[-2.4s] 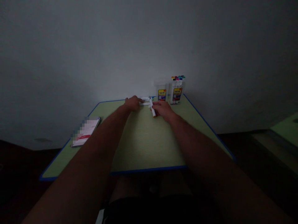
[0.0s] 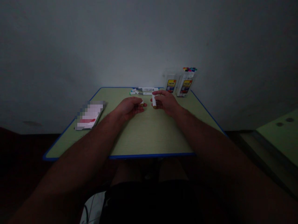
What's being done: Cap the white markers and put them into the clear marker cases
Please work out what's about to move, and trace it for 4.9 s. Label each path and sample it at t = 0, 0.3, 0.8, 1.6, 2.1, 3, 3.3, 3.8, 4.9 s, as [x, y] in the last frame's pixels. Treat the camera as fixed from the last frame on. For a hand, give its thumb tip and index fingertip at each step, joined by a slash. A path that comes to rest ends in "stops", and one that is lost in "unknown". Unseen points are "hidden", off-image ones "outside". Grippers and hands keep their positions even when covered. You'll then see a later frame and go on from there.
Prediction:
left hand: [143, 101]/[143, 99] [142, 100]/[143, 98] [143, 100]/[143, 98] [143, 101]/[144, 99] [141, 102]/[142, 99] [137, 100]/[136, 97] [139, 100]/[138, 98] [143, 103]/[141, 101] [147, 103]/[146, 98]
right hand: [154, 98]/[153, 94] [154, 99]/[152, 95] [154, 99]/[153, 95] [153, 98]/[154, 95] [154, 99]/[156, 94] [157, 103]/[155, 101] [156, 103]/[155, 102] [156, 104]/[154, 103] [156, 106]/[154, 103]

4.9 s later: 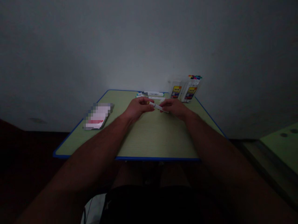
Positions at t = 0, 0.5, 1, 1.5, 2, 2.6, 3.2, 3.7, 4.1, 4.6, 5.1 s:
white marker with brown end: [158, 107] [155, 107] [154, 101] [154, 101] [156, 100] [154, 102] [153, 103] [153, 101] [154, 101] [150, 102] [145, 99]
white cap with brown end: [150, 103] [144, 103] [143, 103] [144, 103] [146, 102] [141, 103] [141, 103] [141, 101] [143, 99] [143, 97] [149, 98]
left hand: [154, 107]/[153, 102] [149, 105]/[148, 102] [145, 104]/[145, 100] [145, 105]/[146, 102] [146, 102]/[146, 102] [150, 104]/[148, 103] [150, 105]/[147, 103] [148, 104]/[144, 98] [148, 103]/[145, 99] [153, 106]/[151, 101] [150, 103]/[148, 100]
right hand: [161, 110]/[159, 107] [158, 109]/[159, 106] [158, 104]/[159, 99] [158, 103]/[159, 98] [162, 98]/[165, 99] [160, 101]/[163, 103] [160, 104]/[162, 106] [162, 103]/[162, 102] [162, 105]/[164, 102] [158, 107]/[157, 107] [158, 104]/[158, 104]

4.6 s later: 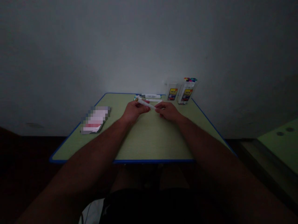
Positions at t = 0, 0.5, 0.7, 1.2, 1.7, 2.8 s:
white marker with brown end: [147, 105] [142, 102] [144, 103] [149, 105] [150, 106] [159, 101]
white cap with brown end: [140, 100] [146, 101] [149, 101] [155, 102] [156, 102] [169, 94]
right hand: [155, 109]/[154, 109] [156, 107]/[155, 107] [156, 105]/[155, 106] [154, 107]/[155, 102] [154, 106]/[155, 105] [167, 93]/[171, 93]

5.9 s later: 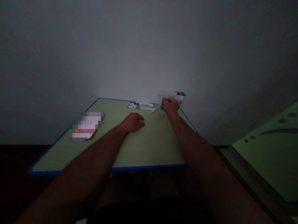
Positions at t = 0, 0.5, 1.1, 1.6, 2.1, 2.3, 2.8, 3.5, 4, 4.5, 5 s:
white cap with yellow end: [153, 111] [153, 113] [149, 115] [149, 114] [152, 113] [146, 113] stops
white marker with pink end: [146, 108] [146, 108] [146, 108] [146, 108] [146, 108] [146, 108] [146, 108] [146, 109] [146, 113] [150, 110] [151, 112]
left hand: [144, 123]/[144, 120] [140, 119]/[139, 118] [139, 119]/[139, 118] [140, 119]/[139, 118] [139, 119]/[138, 117] [139, 119]/[138, 117] [139, 119]/[138, 117] [137, 118]/[137, 117] [137, 117]/[137, 117] [137, 118]/[137, 117] [134, 117]/[135, 116]
right hand: [165, 98]/[162, 102] [154, 114]/[152, 110] [149, 115]/[147, 113] [150, 116]/[149, 114] [153, 115]/[151, 115] [150, 116]/[147, 115] [146, 117]/[144, 114] [149, 113]/[150, 108] [149, 114]/[148, 112] [152, 112]/[149, 110] [153, 112]/[150, 111]

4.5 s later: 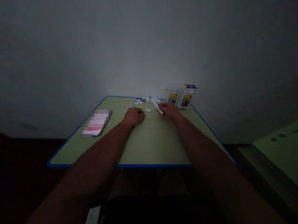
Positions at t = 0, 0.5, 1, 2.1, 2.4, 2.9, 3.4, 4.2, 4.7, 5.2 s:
white cap with pink end: [140, 103] [140, 103] [140, 103] [140, 111] [140, 113] [142, 114] [142, 109] [143, 108] [142, 108] [140, 107]
left hand: [144, 114]/[143, 114] [141, 113]/[141, 113] [146, 111]/[145, 108] [144, 114]/[147, 110] [137, 115]/[141, 109] [140, 115]/[141, 114] [141, 111]/[141, 109] [143, 110]/[141, 109] [142, 110]/[142, 107] [143, 109]/[142, 107]

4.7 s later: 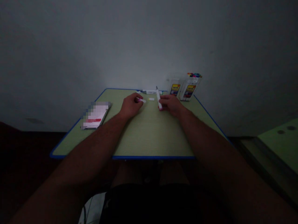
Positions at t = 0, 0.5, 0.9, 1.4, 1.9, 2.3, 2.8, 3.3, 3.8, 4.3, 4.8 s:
white cap with pink end: [142, 100] [140, 99] [140, 99] [140, 99] [140, 99] [140, 100] [141, 100] [140, 99] [140, 99] [139, 97] [137, 96]
left hand: [142, 102]/[142, 99] [143, 101]/[142, 99] [142, 102]/[142, 99] [142, 102]/[142, 100] [142, 102]/[142, 99] [142, 102]/[142, 99] [143, 103]/[144, 100] [142, 102]/[143, 99] [142, 102]/[143, 99] [142, 100]/[141, 96] [139, 99]/[137, 95]

